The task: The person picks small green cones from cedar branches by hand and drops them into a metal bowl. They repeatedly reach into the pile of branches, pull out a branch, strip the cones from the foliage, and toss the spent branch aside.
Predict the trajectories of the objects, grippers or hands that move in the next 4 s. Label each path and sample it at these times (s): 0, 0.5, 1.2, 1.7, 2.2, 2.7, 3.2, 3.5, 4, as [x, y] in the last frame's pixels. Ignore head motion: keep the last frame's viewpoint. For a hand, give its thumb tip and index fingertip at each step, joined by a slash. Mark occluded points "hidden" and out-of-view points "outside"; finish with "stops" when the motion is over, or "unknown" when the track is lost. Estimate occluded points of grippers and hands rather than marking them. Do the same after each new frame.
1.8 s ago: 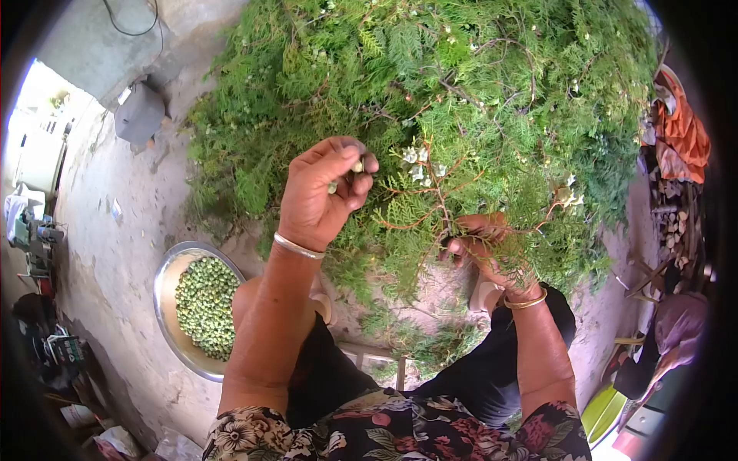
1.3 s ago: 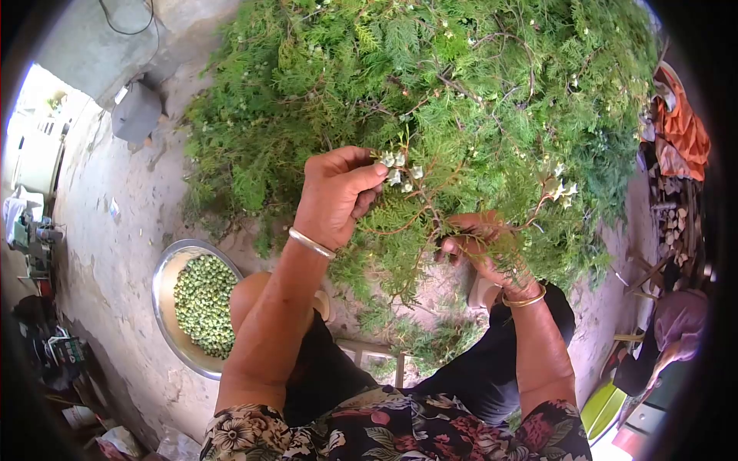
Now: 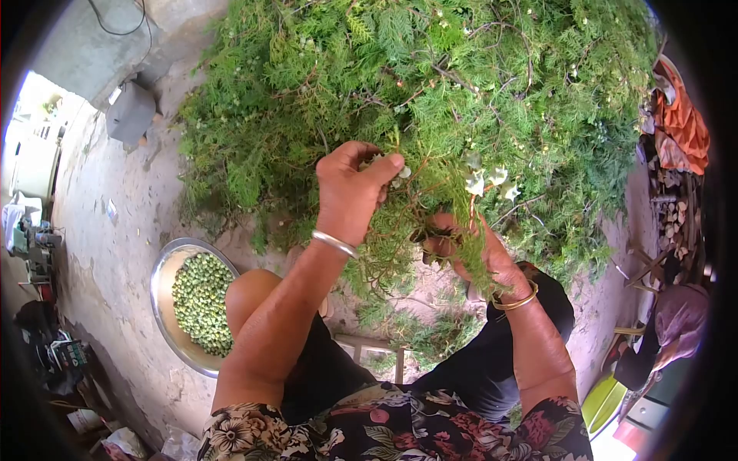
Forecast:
forked cedar branch with reddish stems: [424, 211] [442, 208] [439, 201] [434, 204] [432, 205] [421, 220] [430, 208] [440, 203] [421, 207]
handful of small green cones: [357, 160] [348, 150] hidden hidden [371, 188] [349, 169] [328, 152] [212, 208] hidden
cluster of pale green cones: [489, 181] [544, 151] [535, 161] [516, 149] [503, 147] [428, 171] [493, 149] [543, 148] [471, 161]
left hand: [399, 157]/[389, 158] [343, 134]/[347, 137] [399, 175]/[401, 165] [400, 174]/[398, 175] [378, 159]/[385, 154] [398, 190]/[398, 178] [326, 125]/[337, 132] [207, 185]/[210, 176] [163, 310]/[153, 304]
right hand: [450, 235]/[437, 246] [437, 244]/[431, 236] [450, 235]/[446, 208] [456, 233]/[446, 210] [446, 247]/[446, 212] [440, 271]/[433, 251] [464, 255]/[443, 219] [443, 231]/[449, 208] [456, 235]/[448, 216]

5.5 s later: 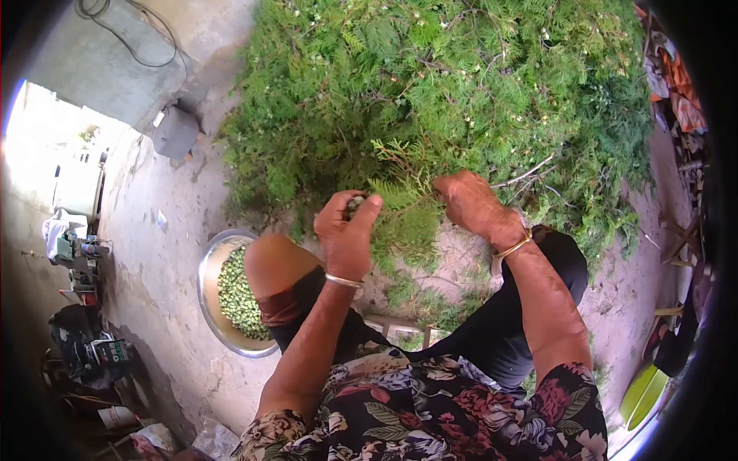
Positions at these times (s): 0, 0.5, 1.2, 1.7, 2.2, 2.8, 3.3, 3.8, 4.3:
forked cedar branch with reddish stems: [409, 198] [392, 200] [441, 185] [443, 201] [595, 215] hidden hidden hidden hidden
small cedar sprig: hidden hidden hidden hidden hidden hidden hidden [404, 233] [456, 190]
cluster of pale green cones: [354, 206] [333, 218] [230, 281] hidden hidden hidden hidden hidden hidden
left hand: [377, 199]/[365, 195] [342, 211]/[342, 210] [211, 275]/[220, 262] [180, 312]/[180, 305] [193, 299]/[196, 297] [349, 199]/[348, 199] [385, 230]/[384, 228] [406, 233]/[407, 230] [450, 188]/[455, 179]
right hand: [453, 201]/[443, 194] [443, 199]/[439, 199] [470, 188]/[473, 187] [471, 207]/[474, 211] [608, 230]/[614, 214] [613, 321]/[625, 313] [480, 169]/[482, 157] [474, 184]/[476, 167] [455, 208]/[472, 209]

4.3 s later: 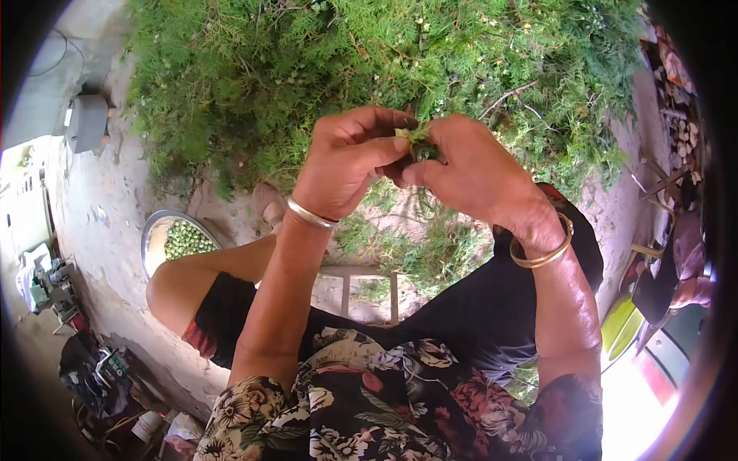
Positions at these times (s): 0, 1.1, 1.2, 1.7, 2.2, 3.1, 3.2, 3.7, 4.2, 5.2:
small cedar sprig: [415, 141] [432, 145] [421, 149] [407, 124] [383, 134] [396, 128] [399, 132] [404, 131] [428, 159] hidden
tiny cedar tuft with a cone: hidden hidden hidden hidden hidden hidden [337, 160] [360, 145] [399, 138] [370, 188]
left hand: [404, 143]/[412, 123] [136, 265]/[126, 256] [150, 281]/[135, 270] [272, 169]/[265, 147] [334, 194]/[328, 186] [330, 159]/[324, 152] [342, 160]/[341, 159] [348, 136]/[366, 136] [369, 139]/[387, 124] [356, 175]/[370, 171]
right hand: [414, 172]/[442, 168] [462, 75]/[450, 97] [443, 87]/[453, 120] [424, 130]/[455, 148] [404, 139]/[431, 148] [419, 142]/[437, 140] [420, 146]/[434, 144] [430, 141]/[412, 116] [443, 146]/[443, 149] [450, 204]/[456, 195]

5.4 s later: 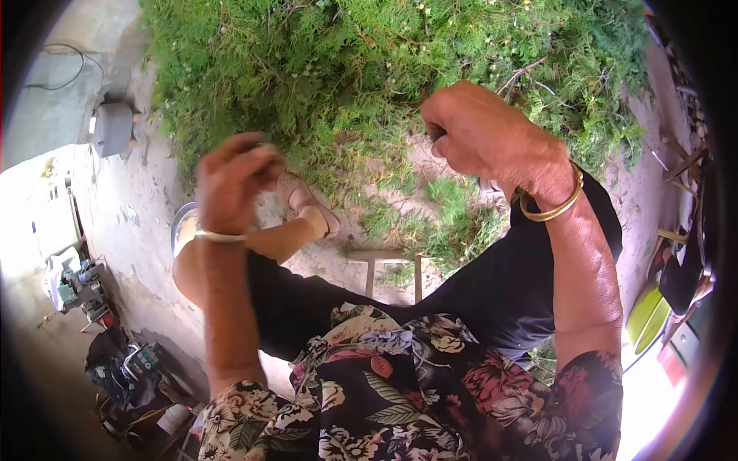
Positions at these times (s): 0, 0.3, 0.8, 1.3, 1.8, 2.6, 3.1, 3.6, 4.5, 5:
left hand: [262, 148]/[266, 139] [164, 252]/[161, 256] [305, 147]/[304, 121] [396, 146]/[401, 114] [386, 233]/[387, 217] [411, 215]/[402, 200] [367, 146]/[358, 143] [237, 195]/[237, 192] [444, 103]/[461, 79] [430, 117]/[434, 110]
right hand: [450, 146]/[456, 142] [443, 208]/[429, 177] [441, 207]/[429, 192] [451, 177]/[438, 150] [440, 229]/[429, 203] [434, 214]/[423, 185] [445, 215]/[430, 186] [467, 205]/[448, 176] [475, 209]/[468, 178] [475, 207]/[472, 185]

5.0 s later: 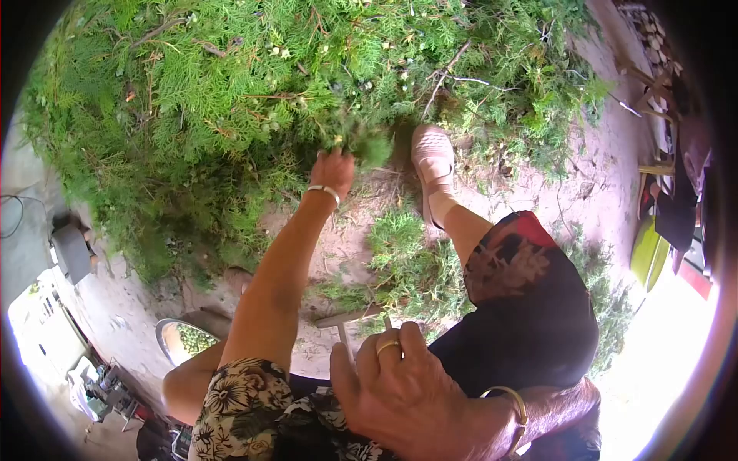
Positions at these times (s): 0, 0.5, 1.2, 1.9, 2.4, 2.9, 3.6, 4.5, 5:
leafy cedar branch with cones: hidden hidden [303, 196] [102, 287] [119, 290] [129, 324] [131, 307] [187, 320] [166, 352]
left hand: [343, 171]/[346, 158] [325, 207]/[328, 193] [290, 206]/[288, 193] [136, 325]/[115, 298] [167, 322]/[173, 305] [83, 312]/[74, 278] [44, 304]/[56, 306] [128, 316]/[115, 311] [131, 308]/[129, 296]
right hand: [369, 389]/[365, 358] [358, 389]/[357, 369] [369, 364]/[349, 332] [138, 364]/[135, 291] [123, 305]/[135, 300] [125, 327]/[136, 323] [103, 311]/[136, 272] [152, 268]/[157, 288] [140, 348]/[145, 323]

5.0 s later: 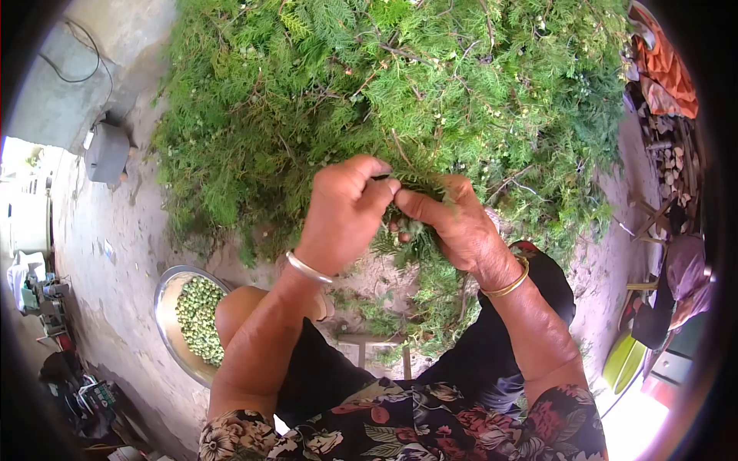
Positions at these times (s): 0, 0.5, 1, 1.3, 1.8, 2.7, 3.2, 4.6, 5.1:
leafy cedar branch with cones: [421, 219] [433, 211] [440, 213] [436, 207] [429, 209] [437, 206] [453, 189] [473, 183] [454, 197]
handful of small green cones: hidden [379, 176] [399, 186] [378, 179] [395, 191] [419, 210] [377, 180] hidden hidden
left hand: [391, 185]/[388, 178] [370, 155]/[381, 163] [396, 180]/[407, 173] [367, 159]/[386, 163] [424, 203]/[411, 213] [441, 212]/[433, 197] [360, 165]/[386, 156] [440, 231]/[436, 225] [438, 217]/[432, 201]
right hand: [394, 209]/[388, 201] [421, 178]/[412, 186] [420, 182]/[419, 188] [436, 163]/[428, 167] [430, 167]/[422, 168] [431, 170]/[432, 170] [464, 139]/[452, 148] [491, 134]/[480, 139] [470, 142]/[457, 147]

